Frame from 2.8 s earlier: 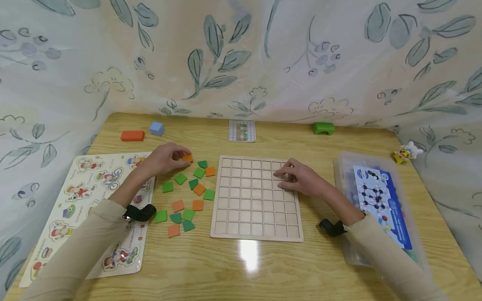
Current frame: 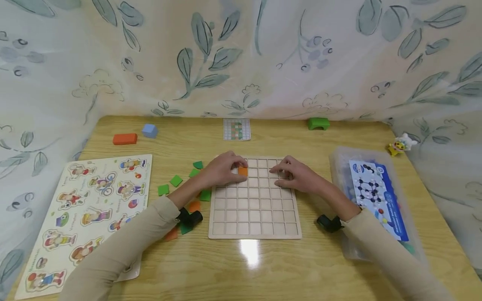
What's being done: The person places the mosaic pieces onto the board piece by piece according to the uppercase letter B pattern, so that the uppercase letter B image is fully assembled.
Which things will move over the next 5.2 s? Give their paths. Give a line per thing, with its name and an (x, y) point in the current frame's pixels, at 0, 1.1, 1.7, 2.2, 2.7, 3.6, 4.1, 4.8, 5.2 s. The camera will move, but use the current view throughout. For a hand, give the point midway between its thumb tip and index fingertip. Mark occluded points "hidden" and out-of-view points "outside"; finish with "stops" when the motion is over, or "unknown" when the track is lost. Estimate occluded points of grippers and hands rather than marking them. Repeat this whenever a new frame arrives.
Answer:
light green square tile: (163, 190) (163, 190) (163, 190) (163, 190) (163, 190) (163, 188) (162, 188) (164, 175) (187, 171)
left hand: (248, 174) (178, 173) (167, 185) (164, 186) (165, 189) (169, 188) (168, 190) (169, 177) (192, 172)

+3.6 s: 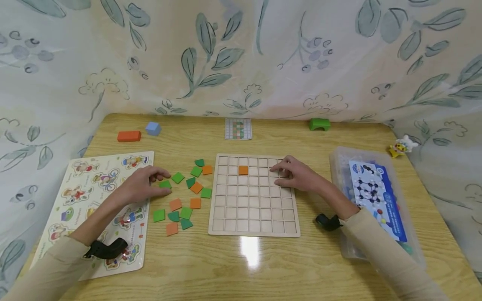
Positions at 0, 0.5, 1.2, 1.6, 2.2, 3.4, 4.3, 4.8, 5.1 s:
light green square tile: (165, 185) (164, 185) (167, 172) (189, 168) (234, 166) (254, 168) stops
left hand: (171, 185) (170, 187) (171, 173) (193, 170) (239, 168) (260, 171) (258, 175) (250, 169) (207, 159)

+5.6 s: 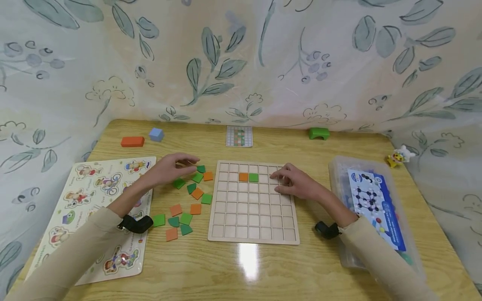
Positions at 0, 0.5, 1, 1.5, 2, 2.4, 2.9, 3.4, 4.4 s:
dark green quarter-circle tile: (201, 169) (201, 169) (201, 169) (202, 169) (202, 169) (200, 167) (220, 168) (255, 169) (263, 175)
left hand: (197, 165) (201, 165) (203, 165) (204, 167) (204, 170) (201, 169) (223, 171) (258, 174) (268, 180)

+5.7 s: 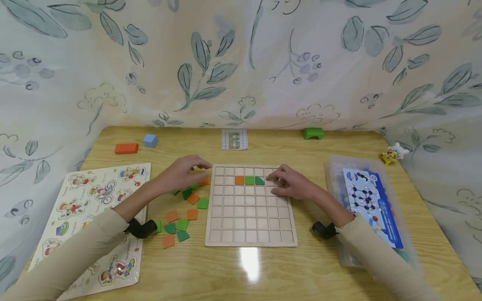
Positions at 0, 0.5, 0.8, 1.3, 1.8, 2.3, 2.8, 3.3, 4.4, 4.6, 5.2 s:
orange square tile: (205, 181) (205, 181) (205, 181) (205, 181) (205, 181) (205, 181) (204, 180) (204, 180) (260, 187) stops
left hand: (211, 172) (184, 180) (185, 174) (194, 172) (201, 176) (204, 178) (206, 181) (206, 183) (264, 191) (263, 193) (264, 196)

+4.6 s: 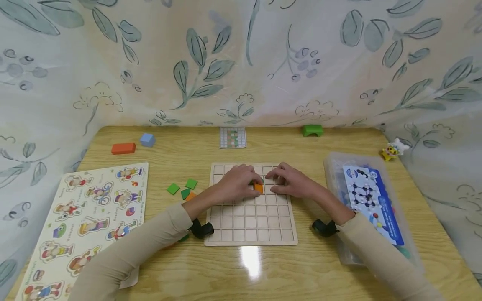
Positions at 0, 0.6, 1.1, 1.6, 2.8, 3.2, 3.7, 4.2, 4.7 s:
left hand: (262, 192) (263, 194) (205, 182) (178, 188) (176, 191) (176, 190) (177, 187) stops

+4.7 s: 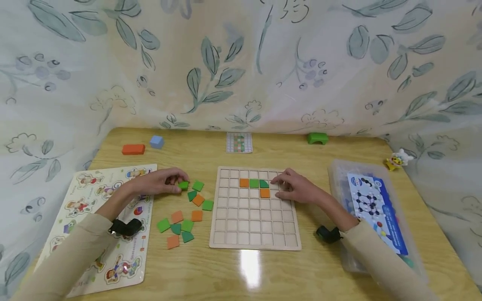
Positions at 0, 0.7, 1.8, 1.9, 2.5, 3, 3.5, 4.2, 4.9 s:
light green square tile: (184, 185) (202, 181) (244, 192) stops
left hand: (185, 186) (205, 184) (247, 197) (247, 196) (247, 194) (223, 188) (196, 191) (203, 205) (203, 204)

